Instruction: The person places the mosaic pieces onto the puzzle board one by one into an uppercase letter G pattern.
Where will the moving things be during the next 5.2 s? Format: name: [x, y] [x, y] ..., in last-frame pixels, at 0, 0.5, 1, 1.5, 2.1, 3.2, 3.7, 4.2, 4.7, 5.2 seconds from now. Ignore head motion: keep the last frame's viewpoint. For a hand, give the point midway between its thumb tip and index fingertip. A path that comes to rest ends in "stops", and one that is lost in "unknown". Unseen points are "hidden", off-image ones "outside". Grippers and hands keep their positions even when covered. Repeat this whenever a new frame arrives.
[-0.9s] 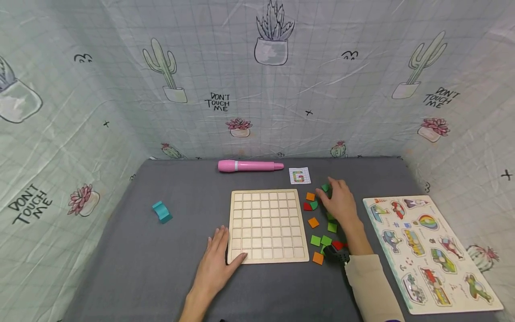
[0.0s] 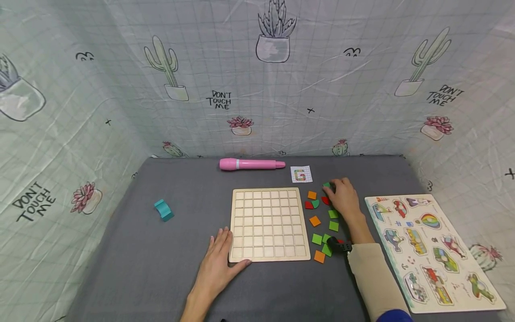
dark green quarter-circle tile: [327, 185] [327, 185] [327, 184] [326, 183] [324, 180] [310, 179] [297, 180] [282, 184] [265, 192] [252, 201]
right hand: [327, 186] [328, 187] [327, 187] [328, 185] [325, 181] [310, 180] [296, 181] [280, 185] [264, 192] [252, 200]

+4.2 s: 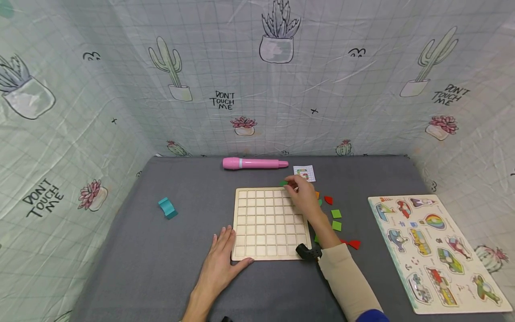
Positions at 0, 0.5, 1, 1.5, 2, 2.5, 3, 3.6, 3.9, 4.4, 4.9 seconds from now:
dark green quarter-circle tile: [285, 183] [268, 191] [255, 200] [251, 203] stops
right hand: [283, 184] [267, 192] [254, 199] [250, 201] [249, 201] [258, 195] [278, 196] [307, 201] [320, 204] [336, 210] [338, 213]

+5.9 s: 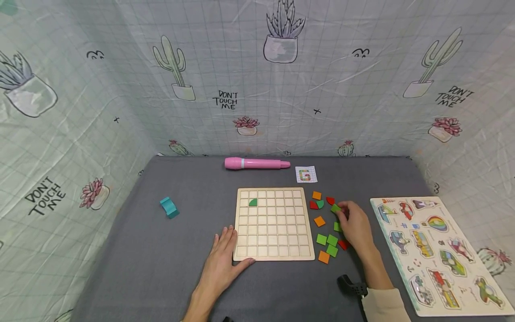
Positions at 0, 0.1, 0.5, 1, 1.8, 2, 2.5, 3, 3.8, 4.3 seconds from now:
light green square tile: [336, 208] [334, 207] [325, 199] [306, 194] [275, 198] [269, 200] [262, 202] stops
right hand: [337, 210] [336, 208] [325, 201] [307, 196] [275, 198] [268, 200] [261, 201] [261, 201] [273, 196] [290, 195]

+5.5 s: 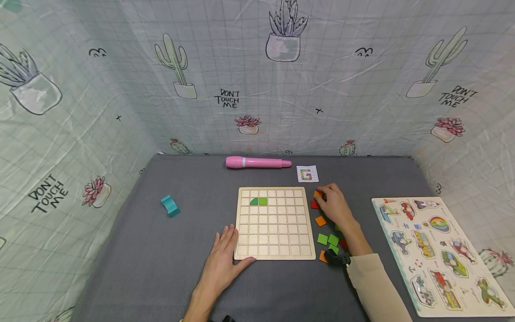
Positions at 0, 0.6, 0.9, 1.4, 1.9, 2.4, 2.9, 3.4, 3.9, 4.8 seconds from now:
orange square tile: [318, 194] [318, 193] [318, 192] [313, 191] [300, 191] [286, 194] [275, 201] stops
right hand: [316, 194] [315, 194] [315, 193] [310, 192] [298, 193] [285, 194] [274, 199] [271, 200] [271, 199] [290, 195]

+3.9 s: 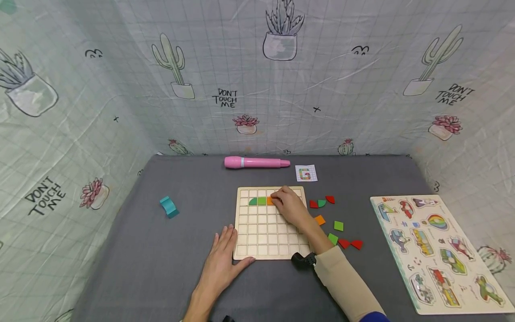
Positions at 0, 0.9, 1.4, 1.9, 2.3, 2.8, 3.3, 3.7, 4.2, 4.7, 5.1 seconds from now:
dark green quarter-circle tile: [322, 203] [322, 203] [322, 203] [322, 203] [322, 203] [322, 202] [321, 200] [317, 194] [306, 191] [293, 192] [282, 198]
right hand: [270, 199] [289, 195] [305, 197] [318, 202] [321, 203] [322, 205] [321, 201] [314, 195] [303, 192] [292, 193] [280, 198]

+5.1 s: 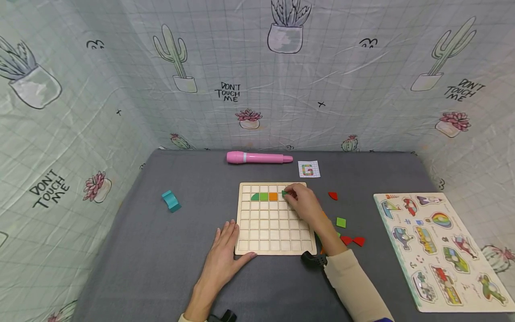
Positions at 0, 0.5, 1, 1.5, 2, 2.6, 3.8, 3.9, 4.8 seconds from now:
right hand: [283, 194] [280, 196] [279, 197] [281, 197] [291, 198] [310, 202] [336, 220] [337, 221] [336, 213]

